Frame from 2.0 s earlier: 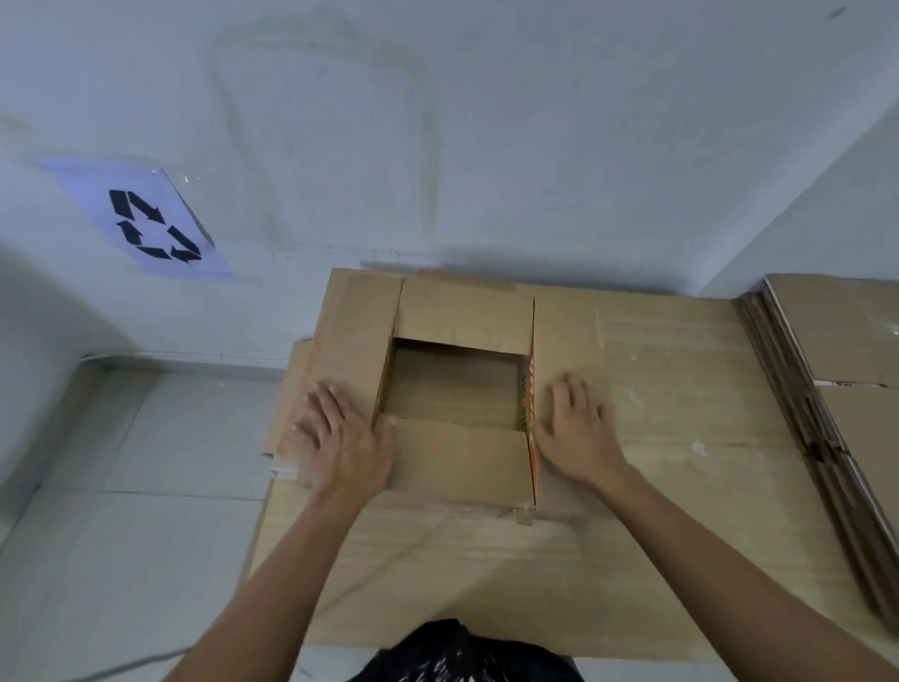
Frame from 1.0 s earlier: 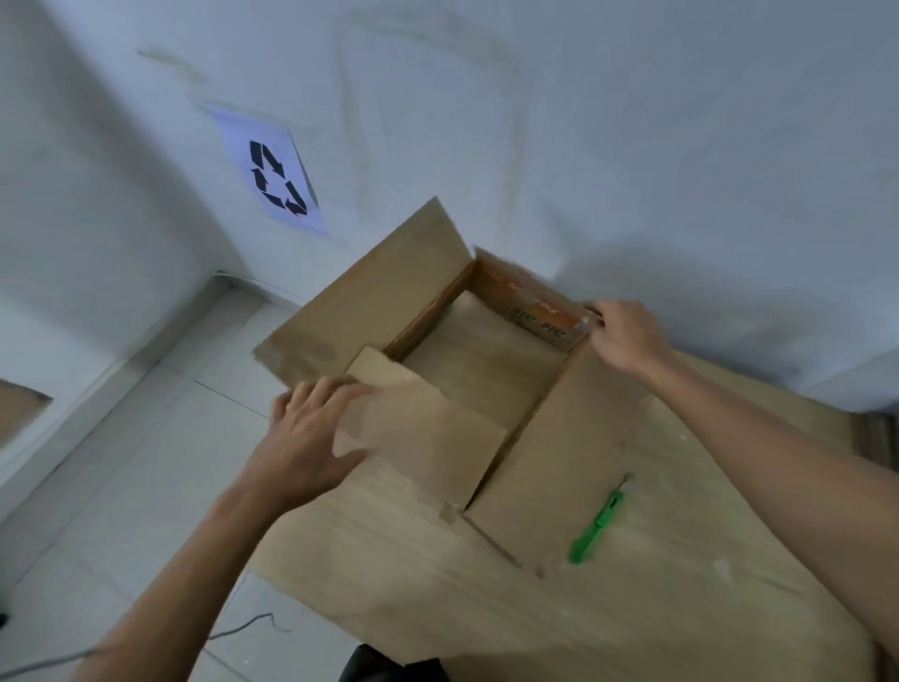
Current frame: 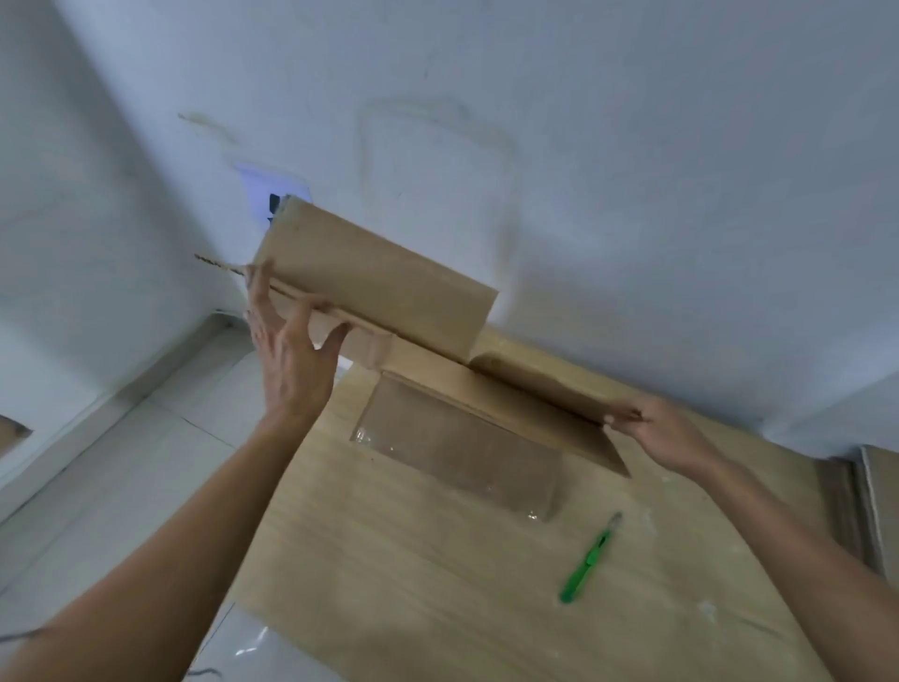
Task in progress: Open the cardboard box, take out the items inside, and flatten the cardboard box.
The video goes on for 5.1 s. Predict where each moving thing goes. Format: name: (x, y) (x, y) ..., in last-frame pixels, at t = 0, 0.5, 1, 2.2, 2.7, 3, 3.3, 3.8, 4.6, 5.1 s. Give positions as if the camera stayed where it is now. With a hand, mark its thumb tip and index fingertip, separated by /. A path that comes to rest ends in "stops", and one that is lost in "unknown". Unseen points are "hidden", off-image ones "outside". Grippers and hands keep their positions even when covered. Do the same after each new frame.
brown PICO cardboard box with orange inner print: (442, 373) (392, 425) (368, 430) (386, 318) (449, 376) (434, 436) (440, 428) (455, 419) (444, 439) (594, 508)
left hand: (343, 326)/(330, 303) (367, 371)/(306, 410) (336, 344)/(332, 384) (361, 293)/(352, 296) (398, 363)/(413, 378) (377, 424)/(360, 386) (421, 444)/(427, 389) (432, 464)/(439, 421) (398, 400)/(366, 392) (642, 417)/(683, 314)
right hand: (606, 420)/(598, 422) (564, 485)/(533, 462) (527, 605)/(487, 522) (479, 357)/(477, 355) (556, 439)/(541, 433) (515, 488)/(565, 475) (472, 459)/(513, 432) (466, 476)/(497, 451) (513, 473)/(532, 476) (653, 463)/(651, 448)

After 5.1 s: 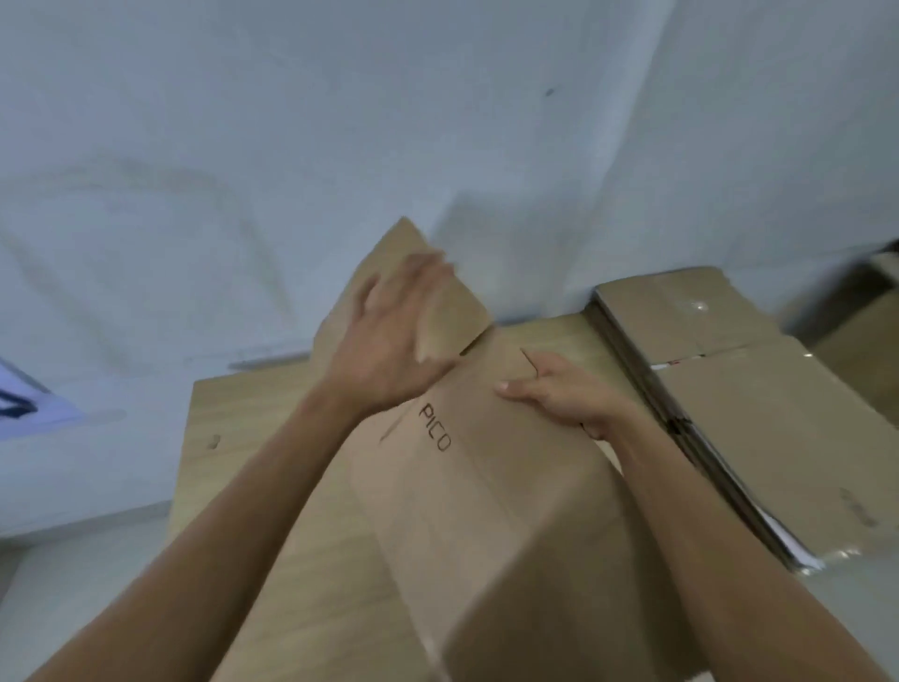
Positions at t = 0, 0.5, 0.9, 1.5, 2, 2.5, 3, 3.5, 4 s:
brown PICO cardboard box with orange inner print: (471, 457) (594, 399) (687, 296) (751, 390) (736, 411) (704, 416) (709, 417) (703, 349) (703, 349)
left hand: (466, 361)/(447, 266) (749, 347)/(744, 332) (823, 187)/(786, 195) (729, 366)/(724, 370) (742, 411)/(690, 396) (733, 433)/(692, 416) (704, 433)/(653, 426) (529, 615)/(481, 605) outside
right hand: (494, 388)/(487, 378) (892, 336)/outside (848, 392)/(811, 386) outside (858, 362)/(856, 347) (819, 387)/(816, 385) (792, 380)/(783, 355) (610, 499)/(583, 470) outside/(279, 645)

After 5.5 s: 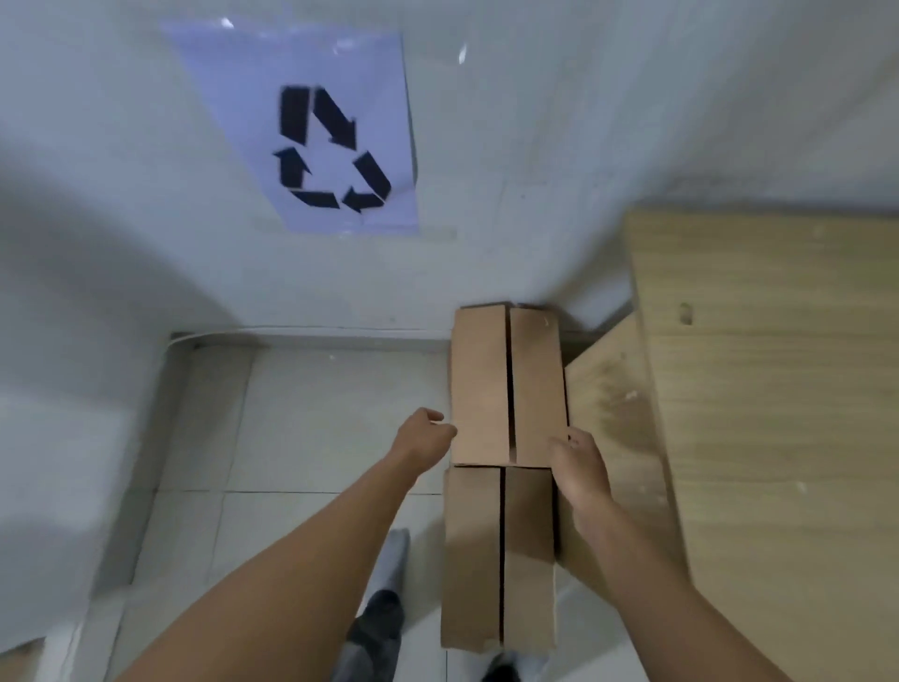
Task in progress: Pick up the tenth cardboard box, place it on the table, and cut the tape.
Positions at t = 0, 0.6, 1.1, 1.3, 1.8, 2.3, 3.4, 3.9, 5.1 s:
brown cardboard box with taped seam: (507, 385) (505, 388) (483, 383) (464, 401) (479, 516) (829, 591) outside outside outside
left hand: (451, 430)/(440, 419) (490, 419)/(460, 419) (441, 395)/(433, 415) (416, 411)/(413, 426) (373, 585)/(389, 584) outside/(581, 624) outside outside outside
right hand: (551, 443)/(563, 427) (531, 450)/(566, 440) (511, 429)/(535, 437) (495, 448)/(526, 445) (580, 655)/(584, 585) outside outside outside outside

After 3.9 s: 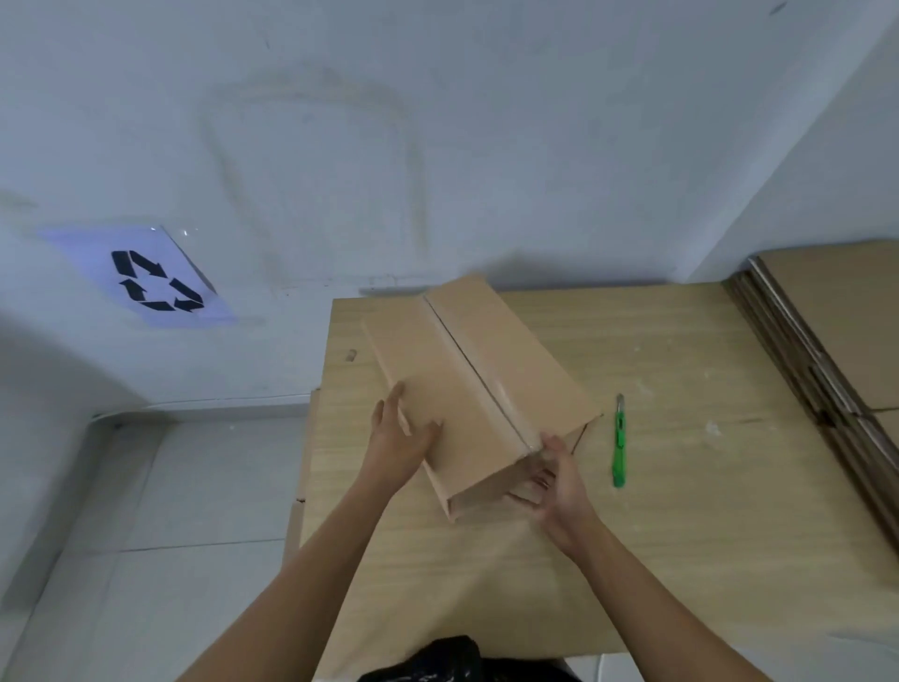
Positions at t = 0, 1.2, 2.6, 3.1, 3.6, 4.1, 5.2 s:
brown cardboard box with taped seam: (475, 391) (534, 401) (579, 438) (570, 435) (568, 433) (561, 429) (558, 426)
green utility knife: (620, 443) (659, 360) (508, 364) (503, 364) (516, 373) (552, 399) (657, 466)
left hand: (438, 420)/(401, 384) (530, 445)/(503, 409) (466, 363)/(461, 369) (467, 364)/(460, 372) (465, 364)/(459, 371) (467, 364)/(458, 368) (541, 386)/(524, 350)
right hand: (531, 434)/(526, 445) (653, 370)/(650, 378) (508, 359)/(513, 358) (505, 357)/(505, 358) (518, 369)/(523, 369) (553, 393)/(559, 396) (655, 455)/(655, 458)

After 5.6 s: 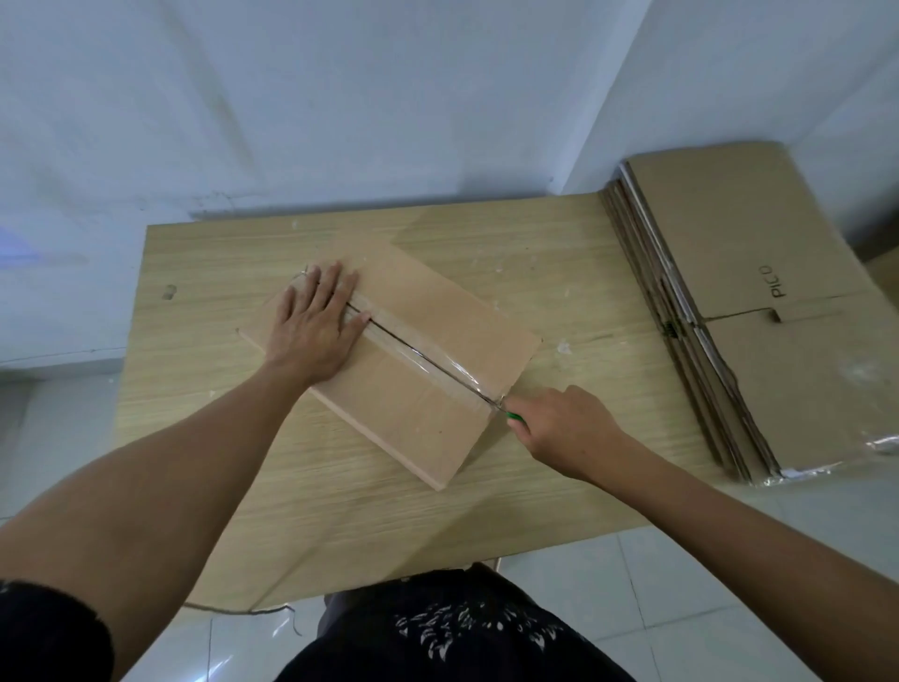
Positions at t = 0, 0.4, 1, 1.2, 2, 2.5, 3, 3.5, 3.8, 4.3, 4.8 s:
brown cardboard box with taped seam: (393, 354) (393, 352) (392, 350) (388, 350) (389, 345) (387, 346) (385, 347) (394, 354) (387, 368) (311, 366) (303, 349)
green utility knife: (517, 418) (556, 442) (545, 472) (539, 468) (533, 465) (523, 475) (486, 521) (451, 534) (481, 475) (411, 441) (413, 404)
left hand: (363, 310)/(350, 270) (362, 309)/(350, 268) (532, 366)/(519, 316) (531, 379)/(515, 329) (532, 362)/(519, 324) (527, 369)/(521, 326) (524, 369)/(523, 322) (445, 333)/(444, 277) (390, 325)/(380, 263) (252, 320)/(226, 351) (238, 344)/(246, 387)
right hand: (512, 406)/(519, 411) (550, 429)/(559, 437) (538, 424)/(532, 451) (532, 421)/(524, 449) (526, 419)/(514, 442) (507, 429)/(500, 455) (464, 473)/(455, 500) (464, 482)/(445, 493) (498, 434)/(480, 434) (403, 397)/(389, 413) (377, 396)/(377, 367)

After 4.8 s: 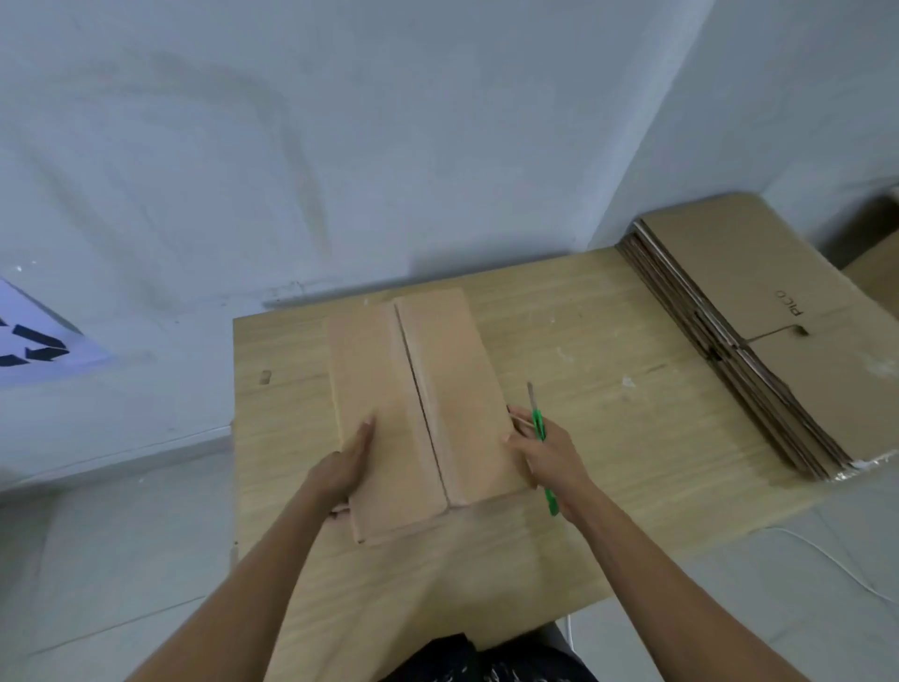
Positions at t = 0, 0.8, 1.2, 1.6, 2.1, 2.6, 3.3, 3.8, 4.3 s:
brown cardboard box with taped seam: (426, 412) (438, 404) (437, 407) (456, 436) (451, 438) (451, 437) (447, 438) (471, 436) (437, 453)
green utility knife: (542, 447) (570, 400) (580, 427) (623, 432) (636, 452) (619, 445) (627, 473) (597, 388) (591, 369)
left hand: (370, 415)/(360, 458) (466, 432)/(457, 459) (528, 427)/(471, 378) (544, 383)/(500, 372) (548, 379)/(499, 361) (547, 378)/(498, 356) (548, 377)/(497, 352) (594, 426)/(525, 392) (558, 462)/(497, 420)
right hand: (506, 445)/(501, 418) (553, 419)/(554, 368) (547, 436)/(528, 424) (598, 406)/(592, 418) (599, 425)/(611, 454) (577, 420)/(593, 450) (572, 459)/(606, 474) (583, 436)/(579, 392) (529, 427)/(495, 400)

